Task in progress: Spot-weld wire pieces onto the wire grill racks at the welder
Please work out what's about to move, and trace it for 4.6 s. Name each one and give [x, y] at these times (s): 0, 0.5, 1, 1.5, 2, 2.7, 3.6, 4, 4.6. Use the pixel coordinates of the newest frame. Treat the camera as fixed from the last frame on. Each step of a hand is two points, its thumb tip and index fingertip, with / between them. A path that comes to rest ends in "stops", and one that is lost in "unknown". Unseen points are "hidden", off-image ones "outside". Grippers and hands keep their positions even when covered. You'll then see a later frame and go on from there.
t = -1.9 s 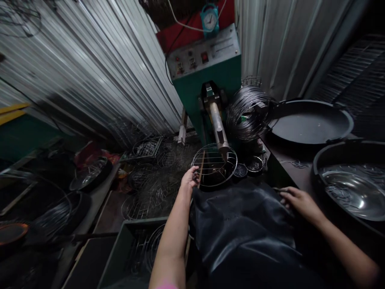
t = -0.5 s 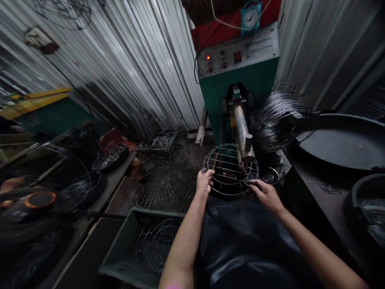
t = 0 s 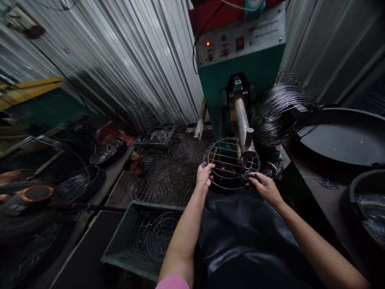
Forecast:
left hand: [214, 165]/[208, 164] [215, 163]/[209, 165] [215, 161]/[210, 164] [216, 156]/[211, 159] [214, 159]/[209, 160] [218, 164]/[212, 165] stops
right hand: [248, 177]/[246, 177] [249, 175]/[247, 175] [246, 171]/[245, 172] [294, 209]/[289, 208] [287, 216]/[282, 214] [248, 178]/[245, 180] [247, 172]/[244, 175] [248, 171]/[244, 173] [265, 186]/[259, 184]

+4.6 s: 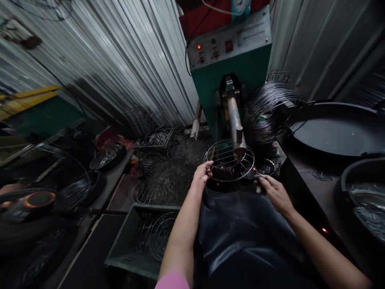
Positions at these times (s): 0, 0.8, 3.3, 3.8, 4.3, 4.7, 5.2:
round wire grill rack: [229, 161] [229, 157] [221, 171] [224, 170] stops
left hand: [214, 160]/[208, 164] [216, 160]/[207, 159] [206, 169]/[204, 172] [203, 169]/[201, 174] unknown
right hand: [259, 179]/[254, 178] [242, 172]/[240, 172] unknown

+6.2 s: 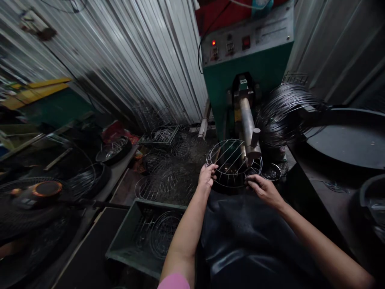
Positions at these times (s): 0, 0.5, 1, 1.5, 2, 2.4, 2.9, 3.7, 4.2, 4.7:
short wire piece: [245, 177] [253, 171] [266, 175] [250, 173] [251, 171] [252, 170] hidden hidden hidden hidden
right hand: [248, 181]/[245, 181] [255, 173]/[254, 173] [269, 176]/[268, 174] [252, 176]/[250, 177] [254, 173]/[252, 174] [255, 175]/[252, 175] outside outside [300, 227]/[298, 220] [263, 180]/[259, 178]

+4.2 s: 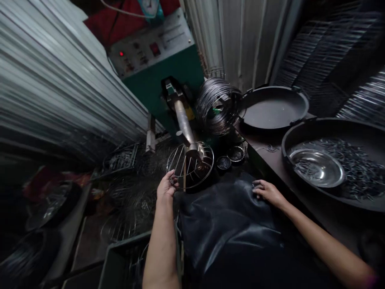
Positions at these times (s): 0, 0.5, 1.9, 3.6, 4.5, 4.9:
round wire grill rack: [190, 166] [189, 163] [187, 160] [193, 164] [203, 172] [202, 171]
left hand: [175, 170]/[172, 174] [172, 169]/[170, 173] [174, 167]/[171, 170] [192, 164]/[185, 162] [206, 172]/[201, 169] [205, 169]/[201, 166]
right hand: [253, 190]/[252, 185] [208, 168]/[208, 167] [203, 165]/[203, 165] [231, 162]/[229, 163] [203, 168]/[207, 169] [201, 164]/[206, 166]

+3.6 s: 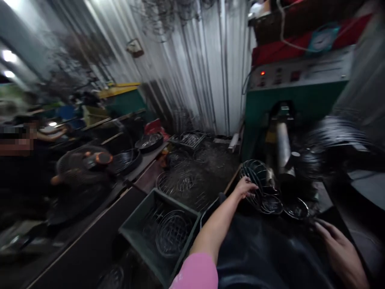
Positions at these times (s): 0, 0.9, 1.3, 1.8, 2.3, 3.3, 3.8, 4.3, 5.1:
round wire grill rack: [260, 187] [269, 203] stops
left hand: [259, 186]/[251, 180] [268, 205]/[263, 197] [269, 201]/[263, 194] [270, 202]/[264, 196] [269, 199]/[262, 196] [267, 198]/[265, 199] [263, 195]/[264, 199] [263, 189]/[265, 194] [265, 209]/[262, 194]
right hand: [315, 221]/[307, 220] [283, 202]/[281, 206] [282, 197]/[281, 201] [279, 188]/[279, 194] [286, 209]/[285, 213] [286, 212]/[284, 216] [282, 209]/[281, 212] [280, 192]/[278, 195] [286, 214]/[284, 218]

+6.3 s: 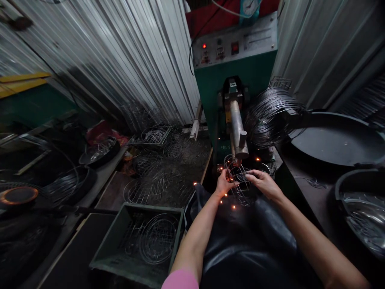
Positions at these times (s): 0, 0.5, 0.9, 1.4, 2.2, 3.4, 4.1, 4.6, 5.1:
right hand: [246, 178]/[245, 179] [249, 179]/[248, 182] [248, 179]/[247, 182] [250, 183]/[249, 186] [249, 183]/[249, 185] [246, 181]/[246, 184] [249, 188]/[249, 190] [248, 190]/[248, 192] [243, 179]/[243, 183]

